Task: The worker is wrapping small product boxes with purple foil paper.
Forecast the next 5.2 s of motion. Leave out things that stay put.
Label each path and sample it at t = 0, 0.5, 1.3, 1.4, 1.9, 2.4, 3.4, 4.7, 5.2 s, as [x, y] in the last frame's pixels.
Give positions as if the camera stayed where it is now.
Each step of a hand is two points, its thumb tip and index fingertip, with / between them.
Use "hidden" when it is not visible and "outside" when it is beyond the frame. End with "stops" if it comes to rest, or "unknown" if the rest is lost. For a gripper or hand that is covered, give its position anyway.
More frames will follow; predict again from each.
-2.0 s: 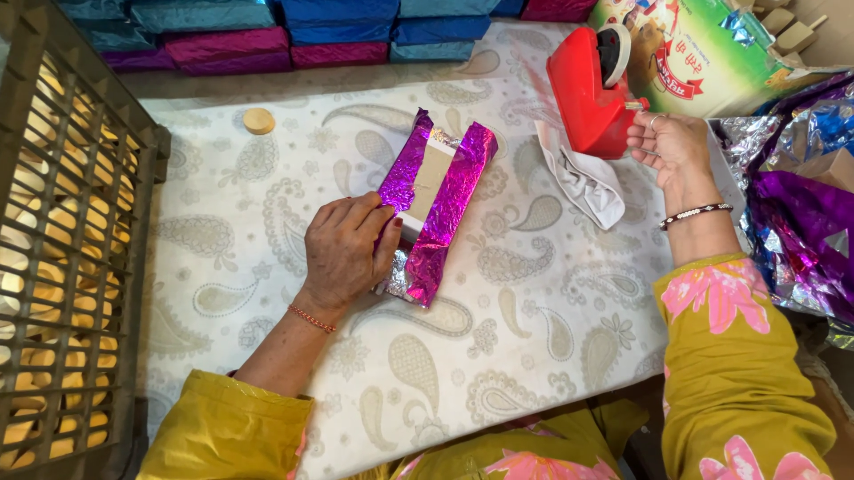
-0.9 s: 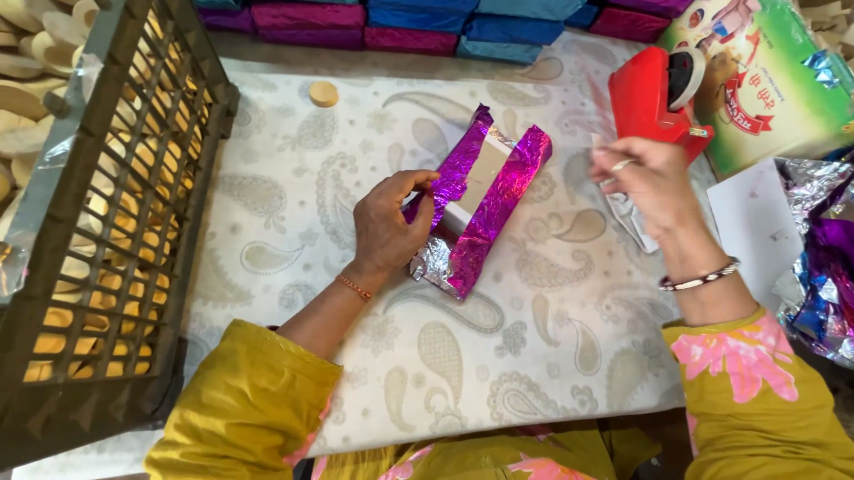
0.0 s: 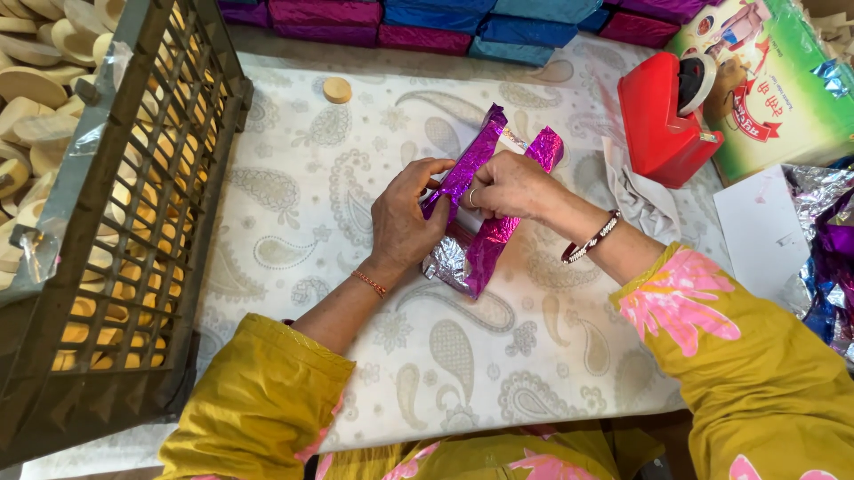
small box in purple foil wrapping: [486, 200] [487, 197] [494, 189] [493, 190] [492, 191] [489, 180] [464, 169] [526, 193] [524, 189]
left hand: [446, 197]/[451, 163] [448, 196]/[451, 165] [435, 171]/[452, 180] [443, 183]/[454, 187] [458, 195]/[454, 170] [455, 191]/[453, 165] [432, 166]/[419, 137] [487, 230]/[490, 166] [495, 222]/[478, 150]
right hand: [464, 199]/[482, 208] [482, 205]/[503, 211] [542, 179]/[535, 198] [543, 178]/[536, 194] [536, 184]/[527, 188] [534, 190]/[526, 177] [546, 187]/[530, 179] [571, 199]/[576, 163] [557, 205]/[575, 171]

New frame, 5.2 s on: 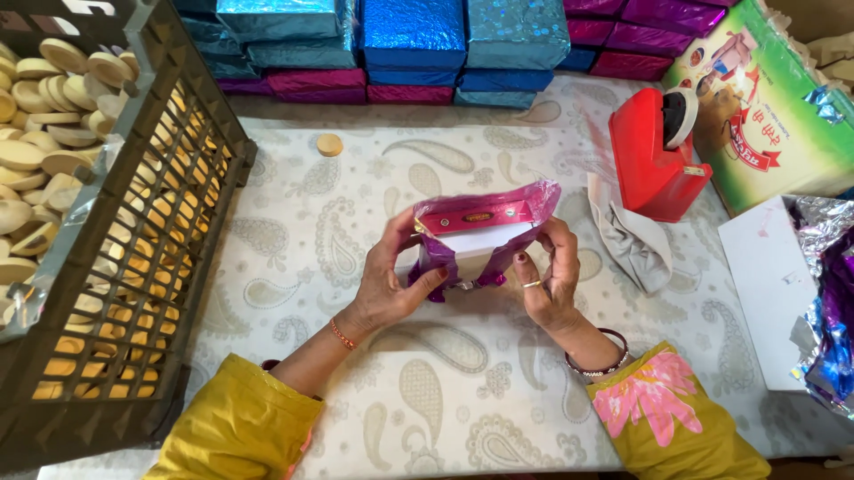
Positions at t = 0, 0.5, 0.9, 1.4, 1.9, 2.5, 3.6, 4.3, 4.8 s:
small box in purple foil wrapping: [480, 240] [476, 233] [485, 232] [506, 228] [498, 236] [492, 239] [498, 243] [493, 249] [491, 249]
left hand: [449, 273]/[428, 205] [449, 266]/[435, 235] [451, 272]/[439, 227] [552, 280]/[515, 236] [515, 218]/[515, 194] [476, 269]/[461, 210] [444, 288]/[452, 285] [465, 262]/[445, 276] [456, 261]/[436, 278]
right hand: [518, 254]/[536, 220] [524, 255]/[537, 223] [521, 259]/[538, 221] [522, 274]/[534, 213] [511, 268]/[533, 216] [524, 258]/[522, 210] [512, 252]/[513, 219] stops

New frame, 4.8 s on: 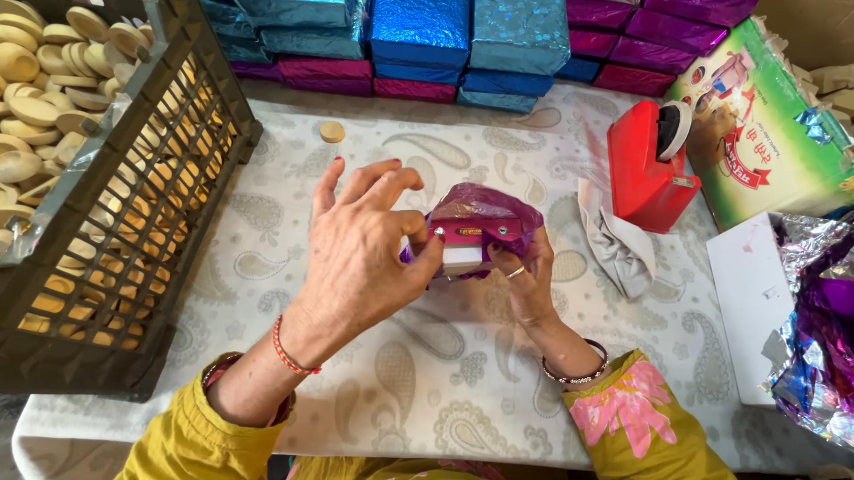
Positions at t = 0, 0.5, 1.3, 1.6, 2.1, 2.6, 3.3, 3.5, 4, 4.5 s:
small box in purple foil wrapping: [472, 237] [473, 240] [475, 233] [473, 235] [465, 242] [446, 243] [475, 239] [479, 238] [477, 251] [470, 247]
left hand: [432, 241]/[412, 256] [419, 265]/[424, 167] [458, 252]/[430, 180] [441, 258]/[432, 187] [461, 283]/[448, 220] [462, 285]/[445, 222] [461, 267]/[445, 218] [464, 269]/[446, 219] [465, 267]/[451, 224] [453, 258]/[430, 213]
right hand: [495, 246]/[501, 211] [497, 247]/[505, 212] [497, 248]/[506, 215] [495, 248]/[504, 213] [528, 292]/[549, 231] [447, 230]/[455, 229] [537, 242]/[537, 185] [508, 257]/[510, 217] [494, 237]/[498, 228] [505, 257]/[508, 205]

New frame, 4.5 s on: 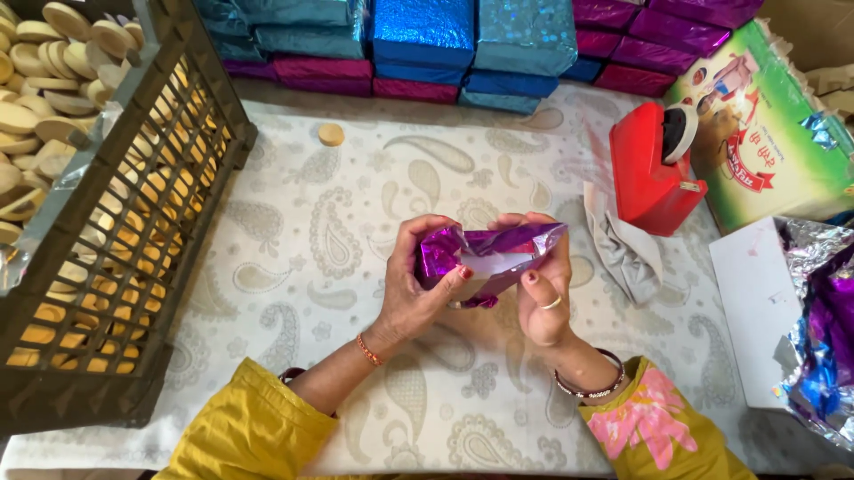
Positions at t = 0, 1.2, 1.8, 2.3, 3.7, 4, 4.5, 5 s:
small box in purple foil wrapping: [487, 260] [482, 256] [489, 260] [495, 262] [510, 249] [505, 255] [477, 263] [479, 262]
left hand: [469, 271]/[444, 223] [449, 259]/[427, 239] [487, 269]/[447, 206] [560, 263]/[538, 240] [536, 279]/[515, 267] [504, 264]/[493, 258] [457, 294]/[411, 220] [449, 268]/[436, 221]
right hand: [527, 271]/[526, 214] [550, 272]/[552, 235] [512, 273]/[536, 222] [530, 274]/[535, 228] [513, 289]/[535, 230] [515, 284]/[534, 228] [512, 270]/[526, 234] [516, 271]/[524, 240]

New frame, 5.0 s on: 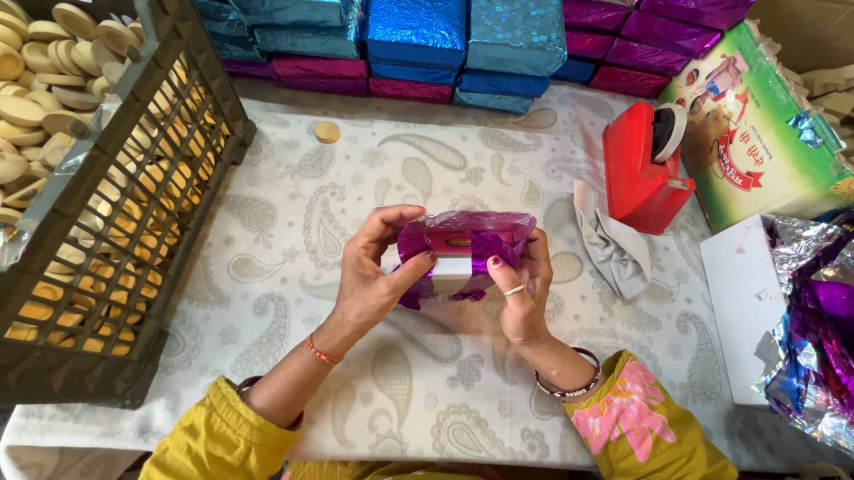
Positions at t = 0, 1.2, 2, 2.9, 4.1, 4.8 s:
left hand: [430, 259]/[419, 214] [438, 251]/[422, 225] [437, 251]/[413, 235] [441, 271]/[408, 212] [436, 249]/[434, 236] [415, 266]/[416, 220]
right hand: [496, 263]/[506, 234] [493, 258]/[510, 223] [488, 261]/[491, 246] [493, 255]/[509, 226] [496, 256]/[502, 220] [498, 255]/[500, 247]

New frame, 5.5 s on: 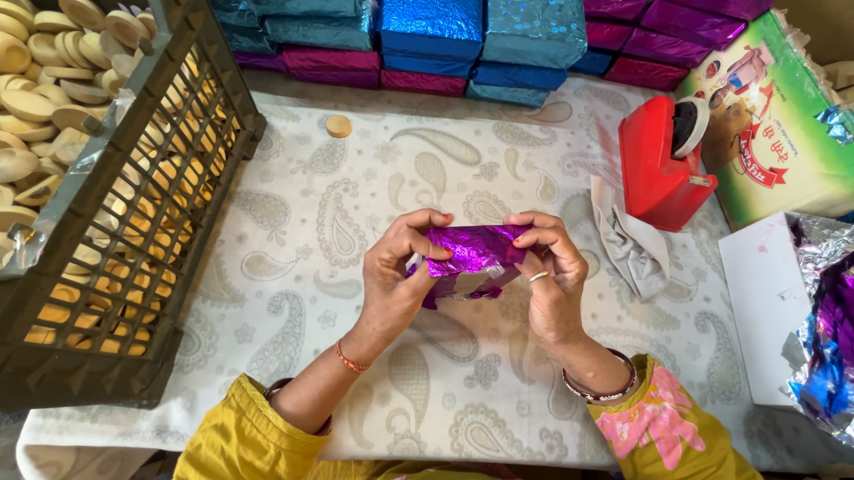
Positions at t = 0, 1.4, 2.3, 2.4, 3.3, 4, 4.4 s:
left hand: [443, 260]/[445, 258] [457, 250]/[465, 237] [454, 265]/[451, 264] [453, 265]/[452, 267] [452, 284]/[472, 273] [456, 283]/[468, 283] [453, 274]/[452, 274]
right hand: [514, 253]/[518, 247] [512, 250]/[511, 239] [502, 269]/[515, 253] [500, 274]/[513, 252] [488, 272]/[500, 266] [481, 270]/[499, 260] [479, 268]/[499, 257]

